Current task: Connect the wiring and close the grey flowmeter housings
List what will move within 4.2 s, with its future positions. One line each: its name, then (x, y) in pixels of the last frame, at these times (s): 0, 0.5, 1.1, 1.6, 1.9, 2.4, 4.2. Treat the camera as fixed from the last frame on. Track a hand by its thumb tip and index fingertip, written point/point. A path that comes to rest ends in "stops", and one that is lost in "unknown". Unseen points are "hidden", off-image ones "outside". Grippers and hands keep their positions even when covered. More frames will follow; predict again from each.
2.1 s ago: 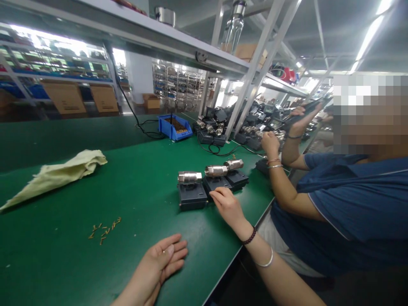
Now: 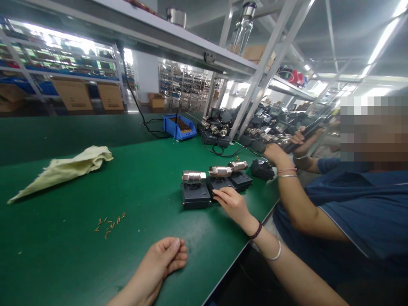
left hand: (183, 239)/(184, 246) (183, 239)/(184, 246) (186, 244)/(185, 242) (186, 246)/(181, 231) (184, 242)/(184, 236) (186, 240)/(185, 237) unknown
right hand: (216, 196)/(211, 193) (215, 196)/(211, 196) (209, 213)/(204, 208) (185, 240)/(183, 243) (237, 191)/(234, 193) (235, 191)/(233, 191) (217, 215)/(214, 212)

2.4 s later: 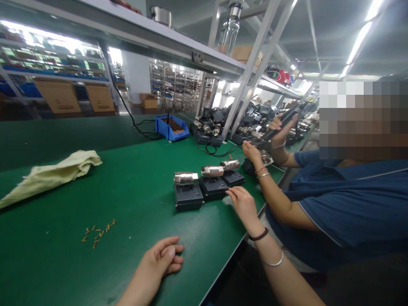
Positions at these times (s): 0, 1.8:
right hand: (228, 191)/(226, 191) (211, 216)/(207, 213)

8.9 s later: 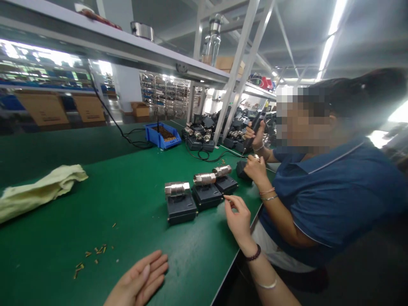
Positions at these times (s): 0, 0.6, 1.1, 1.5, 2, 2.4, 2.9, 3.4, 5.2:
grey flowmeter with steel pipe fitting: (180, 203) (180, 203) (180, 203) (180, 203) (180, 203) (180, 203) (179, 206) (152, 250) (152, 250)
right hand: (227, 201)/(222, 199) (153, 290)/(152, 287) (165, 206)/(167, 211) (169, 198)/(171, 196) (170, 200)/(172, 198) (170, 201)/(172, 199) (178, 205)/(173, 199) (128, 224)/(126, 225) (172, 231)/(167, 241)

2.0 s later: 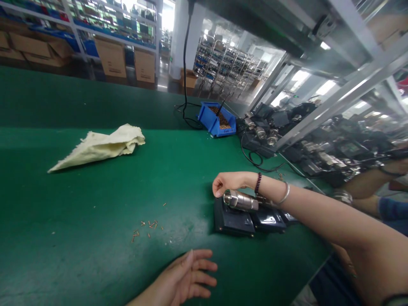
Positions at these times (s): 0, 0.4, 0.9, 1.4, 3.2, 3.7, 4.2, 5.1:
grey flowmeter with steel pipe fitting: (235, 214) (235, 214) (233, 217) (202, 261) stops
left hand: (192, 251)/(211, 255) (192, 251)/(212, 257) (195, 249)/(200, 255) (168, 207)/(168, 211) unknown
right hand: (217, 199)/(218, 197) (216, 200)/(217, 197) (232, 216)/(223, 202) (181, 215)/(176, 212) (218, 239)/(209, 245) (215, 238)/(211, 244) (214, 239)/(207, 241) (266, 191)/(263, 205)

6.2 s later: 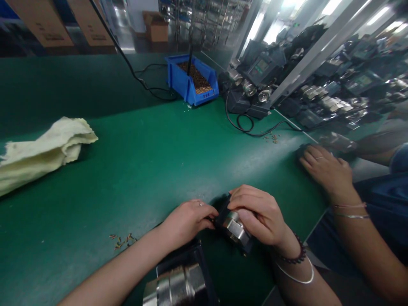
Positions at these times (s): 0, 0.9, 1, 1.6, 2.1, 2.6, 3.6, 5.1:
grey flowmeter with steel pipe fitting: (179, 279) (179, 279) (179, 279) (179, 279) (179, 279) (179, 279) (179, 279) (230, 233)
grey flowmeter with steel pipe fitting: (235, 225) (236, 226) (235, 226) (238, 223) (238, 223) (238, 223) (238, 223) (275, 219)
left hand: (215, 227)/(218, 220) (132, 245)/(138, 243) (138, 241)/(139, 250) (163, 214)/(168, 221) (224, 183)/(226, 189) (232, 192)/(237, 194) (231, 195)/(240, 196) (224, 248)/(197, 207)
right hand: (238, 209)/(229, 215) (240, 211)/(231, 215) (242, 209)/(230, 213) (264, 180)/(248, 188) (270, 177)/(254, 182) (271, 178)/(255, 184) (265, 178)/(252, 185) (261, 224)/(266, 202)

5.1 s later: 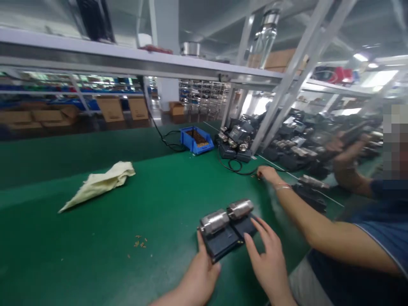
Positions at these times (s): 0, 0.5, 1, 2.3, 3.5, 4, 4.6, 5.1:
grey flowmeter with steel pipe fitting: (218, 235) hidden hidden (241, 238) stops
grey flowmeter with steel pipe fitting: (244, 219) hidden hidden (264, 228) stops
left hand: (220, 265)/(199, 226) (177, 248)/(175, 226) outside/(5, 304) outside (166, 250)/(177, 246) unknown

